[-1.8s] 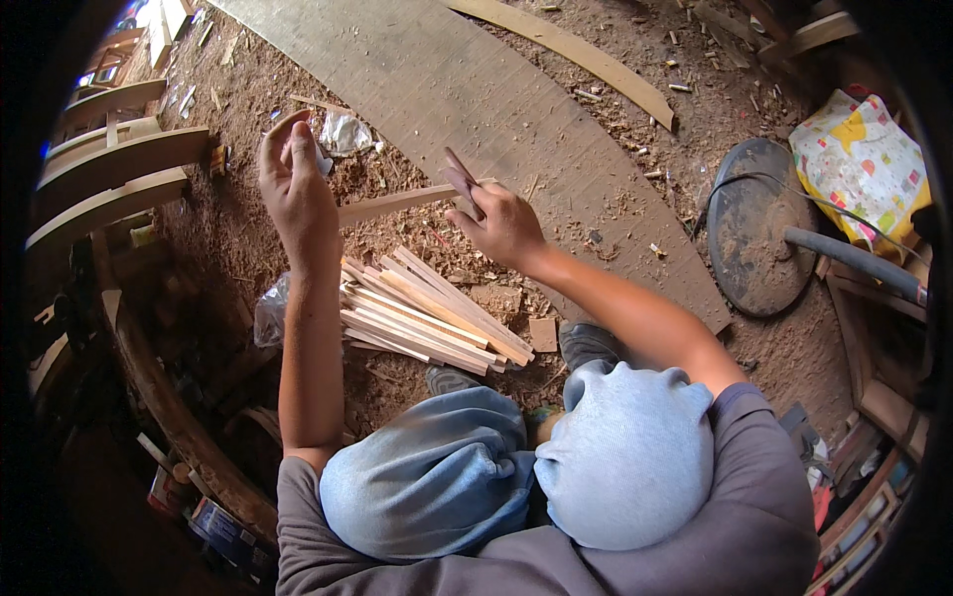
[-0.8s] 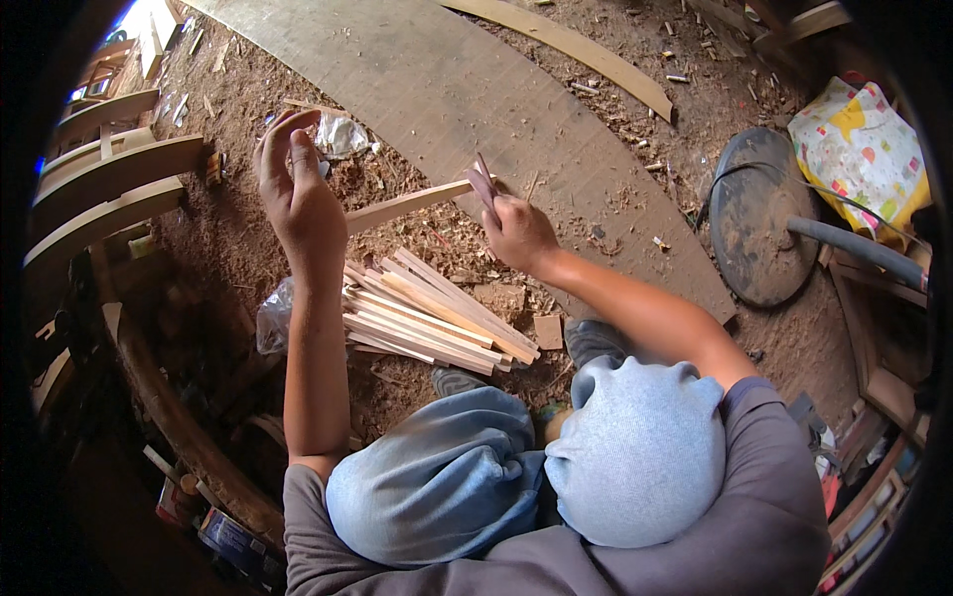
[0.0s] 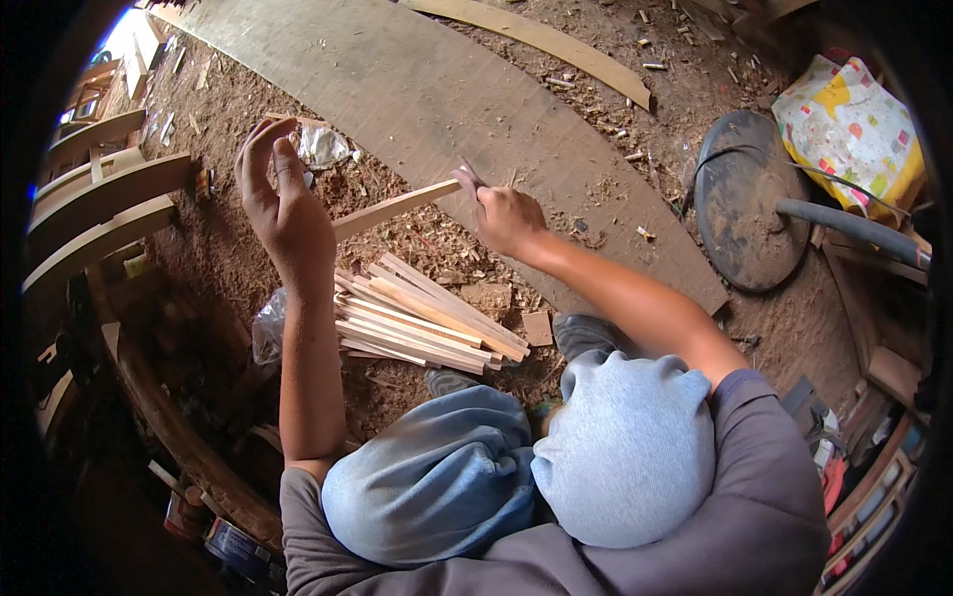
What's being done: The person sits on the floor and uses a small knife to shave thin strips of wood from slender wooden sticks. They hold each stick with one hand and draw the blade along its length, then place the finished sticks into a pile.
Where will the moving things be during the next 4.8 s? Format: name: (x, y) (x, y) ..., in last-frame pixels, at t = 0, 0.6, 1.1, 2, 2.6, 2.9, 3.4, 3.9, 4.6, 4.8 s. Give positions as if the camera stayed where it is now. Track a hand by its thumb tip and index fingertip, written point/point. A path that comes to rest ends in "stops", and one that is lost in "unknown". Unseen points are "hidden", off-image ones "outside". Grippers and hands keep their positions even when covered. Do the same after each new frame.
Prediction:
folded brown sandpaper: (469, 180) (460, 180) (459, 175) (385, 198) (398, 197) (453, 173) (466, 173) (444, 179) (612, 180) (615, 162)
thin wooden stick: (384, 210) (383, 208) (384, 214) (376, 223) (382, 223) (399, 218) (394, 217) (384, 234) (448, 272) (474, 276)
left hand: (282, 141)/(296, 122) (278, 142)/(291, 123) (279, 150)/(289, 132) (289, 158)/(300, 130) (288, 168)/(293, 143) (296, 161)/(304, 133) (288, 168)/(289, 144) (330, 161)/(306, 143) (435, 258)/(422, 227) (488, 306)/(462, 284)
right hand: (479, 201)/(476, 193) (471, 202)/(465, 198) (450, 196)/(468, 203) (413, 232)/(426, 234) (424, 225)/(423, 224) (462, 194)/(446, 173) (470, 196)/(454, 173) (455, 207)/(460, 207) (621, 207)/(600, 178) (632, 193)/(597, 159)

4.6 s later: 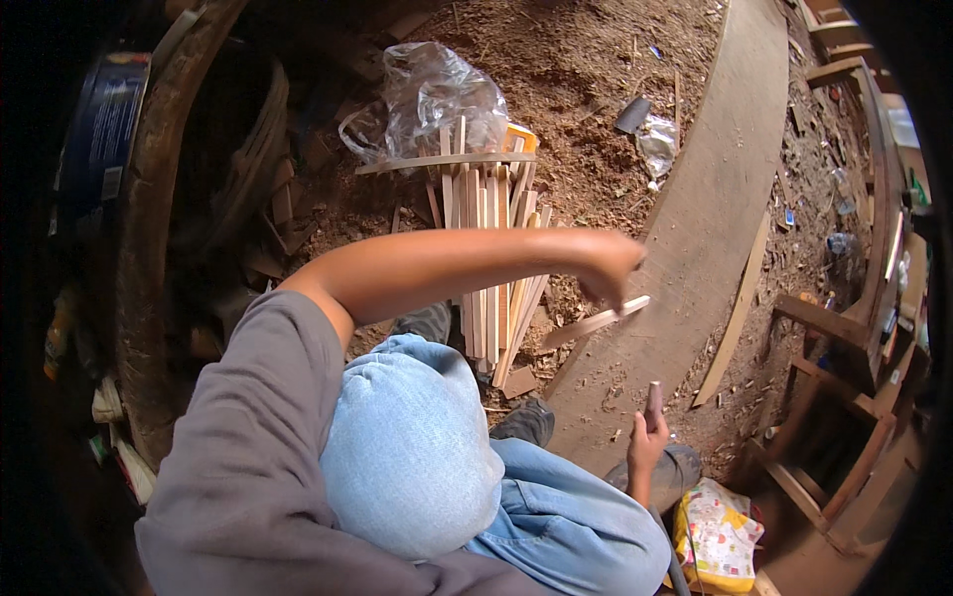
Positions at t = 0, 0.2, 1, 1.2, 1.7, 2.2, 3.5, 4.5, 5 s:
folded brown sandpaper: (654, 404) (687, 420) (634, 355) (638, 364) (638, 362) (633, 363) (628, 365) stops
thin wooden stick: (596, 322) (569, 325) (546, 244) (474, 165) (450, 194) (445, 182) (462, 146) (374, 189) (378, 211)
left hand: (623, 323)/(621, 282) (546, 346)/(550, 309) (501, 281)/(499, 259) (456, 224)/(450, 206) (437, 202)/(453, 209) (433, 179)/(459, 189) (443, 220)/(432, 197) (375, 235)/(366, 244) (367, 248)/(364, 251)
right hand: (638, 416)/(650, 393) (670, 436)/(684, 405) (626, 373)/(624, 349) (628, 375)/(625, 367) (628, 376)/(627, 363) (624, 378)/(626, 352) (624, 382)/(622, 355) stops

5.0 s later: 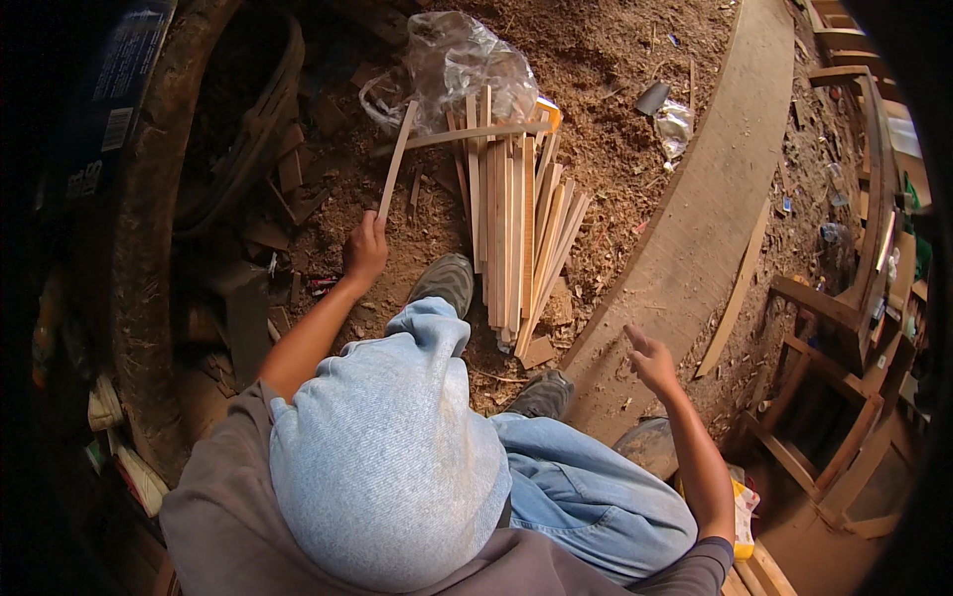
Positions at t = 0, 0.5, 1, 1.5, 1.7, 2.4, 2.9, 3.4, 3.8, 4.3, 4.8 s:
thin wooden stick: (392, 179) (392, 199) (383, 192) (361, 261) (365, 244) (386, 178) (388, 181) (353, 190) stops
thin wooden stick: (462, 134) (462, 134) (462, 134) (447, 145) (465, 94) (397, 169) (395, 177) (360, 187) stops
left hand: (380, 217)/(376, 220) (370, 241)/(367, 241) (395, 212)/(386, 189) (415, 164)/(415, 150) (435, 135)/(428, 120) (375, 209)/(360, 195) (381, 221)/(367, 202) (361, 223)/(345, 210) (488, 239)/(460, 223) (481, 245)/(466, 232) (482, 234)/(474, 221)

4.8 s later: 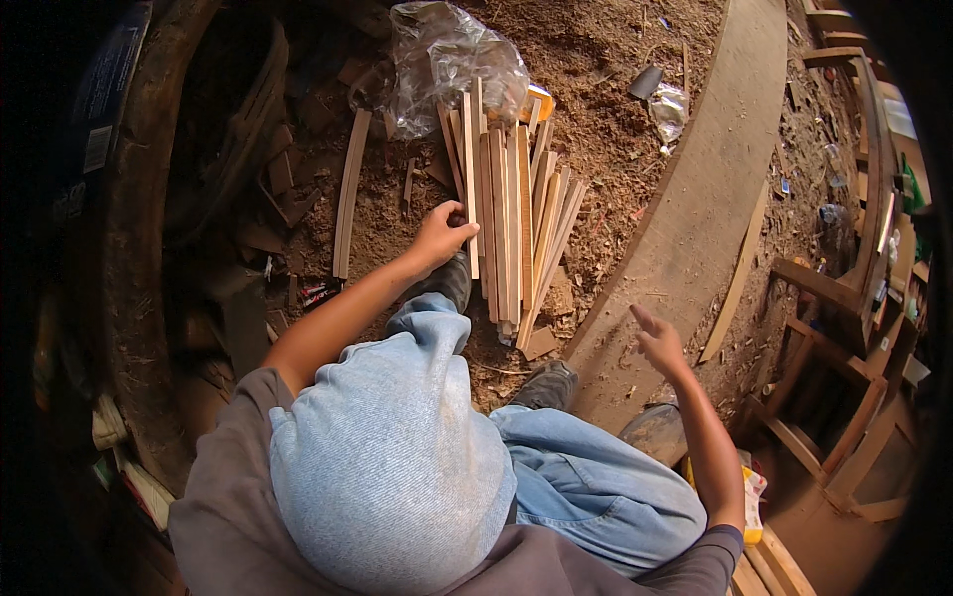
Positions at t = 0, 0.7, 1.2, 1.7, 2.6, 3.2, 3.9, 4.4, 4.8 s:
folded brown sandpaper: (643, 319) (701, 360) (756, 391) (875, 292) (884, 315) (882, 326) (866, 297) (868, 304) (872, 310)
thin wooden stick: (471, 185) (676, 246) (681, 331) (781, 269) (765, 201) (781, 266) (794, 279) stops
left hand: (478, 226)/(469, 213) (702, 270)/(692, 255) (736, 350)/(703, 345) (866, 290)/(829, 276) (910, 261)/(884, 258) (869, 263)/(879, 265) (871, 294)/(877, 289) (876, 298)/(885, 292) (870, 301)/(876, 287)
right hand: (639, 332)/(635, 307) (695, 359)/(690, 344) (739, 381)/(734, 384) (857, 300)/(855, 301) (878, 317)/(861, 296) (882, 325)/(870, 303) (866, 301)/(858, 276) (868, 303)/(854, 284) (864, 316)/(870, 284)

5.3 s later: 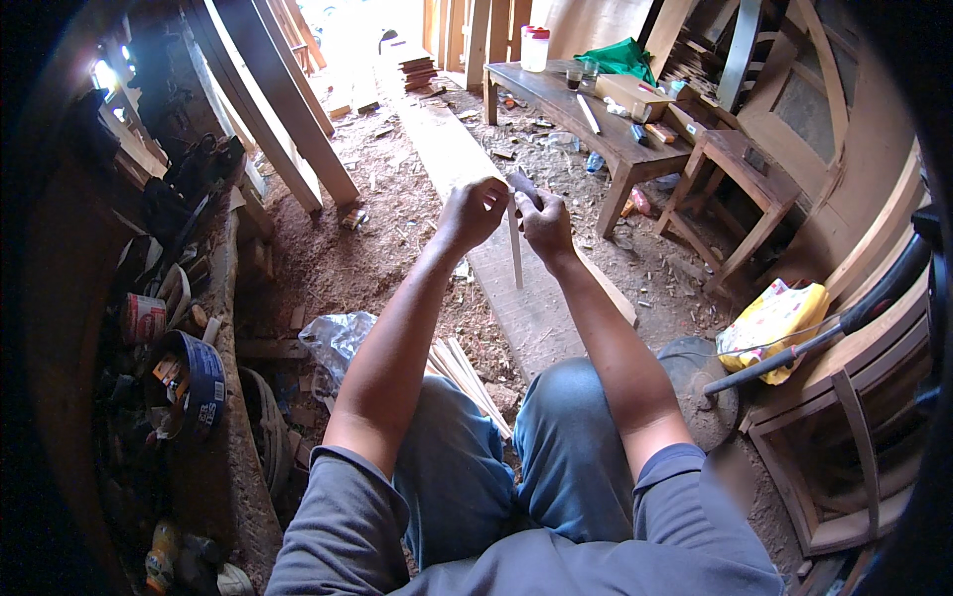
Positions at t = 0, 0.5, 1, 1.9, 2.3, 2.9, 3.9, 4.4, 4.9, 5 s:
folded brown sandpaper: (524, 188) (522, 185) (522, 186) (528, 191) (527, 191) (519, 201) (525, 213) (528, 219) (530, 248) (533, 255)
thin wooden stick: (515, 240) (507, 243) (505, 244) (510, 242) (506, 244) (498, 241) (512, 233) (516, 237) (521, 270) (525, 278)
left hand: (504, 195)/(506, 191) (502, 199)/(504, 192) (505, 198)/(504, 193) (506, 189)/(506, 182) (506, 187)/(505, 181) (498, 177)/(498, 173) (504, 173)/(505, 168) (508, 178)/(506, 180) (517, 218)/(506, 238) (518, 229)/(510, 247)
right hand: (522, 196)/(515, 186) (520, 195)/(513, 183) (521, 195)/(514, 182) (522, 195)/(515, 200) (521, 192)/(514, 202) (511, 199)/(506, 209) (506, 219)/(508, 206) (510, 231)/(512, 217) (512, 263)/(513, 252) (520, 275)/(522, 264)

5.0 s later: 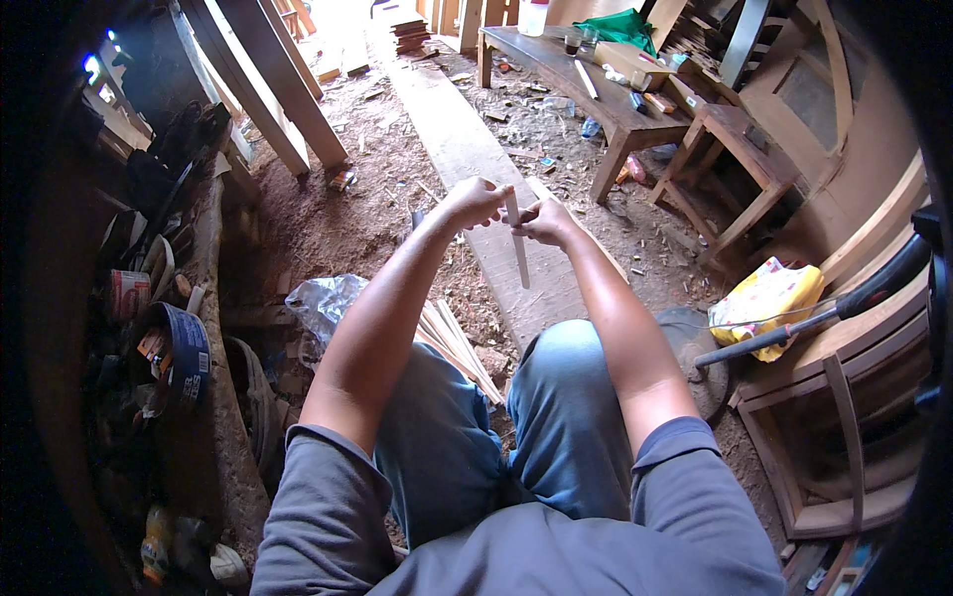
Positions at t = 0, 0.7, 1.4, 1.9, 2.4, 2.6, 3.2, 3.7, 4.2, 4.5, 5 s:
folded brown sandpaper: (526, 216) (537, 231) (523, 239) (514, 244) (515, 245) (524, 250) (527, 259) (529, 258) (522, 242) (529, 264) (530, 261)
thin wooden stick: (518, 238) (527, 252) (507, 264) (512, 262) (516, 263) (517, 262) (524, 263) (523, 261) (515, 252) (522, 260) (523, 256)
left hand: (512, 188)/(502, 206) (526, 212)/(515, 223) (530, 225)/(509, 244) (512, 236)/(486, 246) (506, 229)/(491, 235) (515, 240)/(487, 229) (519, 248)/(498, 209) (518, 243)/(499, 209) (512, 237)/(490, 210) (520, 239)/(494, 214) (526, 239)/(499, 207)
right hand: (512, 236)/(514, 225) (526, 252)/(523, 244) (518, 259)/(518, 255) (514, 264)/(511, 258) (511, 256)/(511, 254) (522, 259)/(520, 251) (530, 268)/(524, 255) (527, 274)/(526, 276) (524, 265)/(521, 265) (526, 273)/(525, 277) (529, 271)/(524, 272)

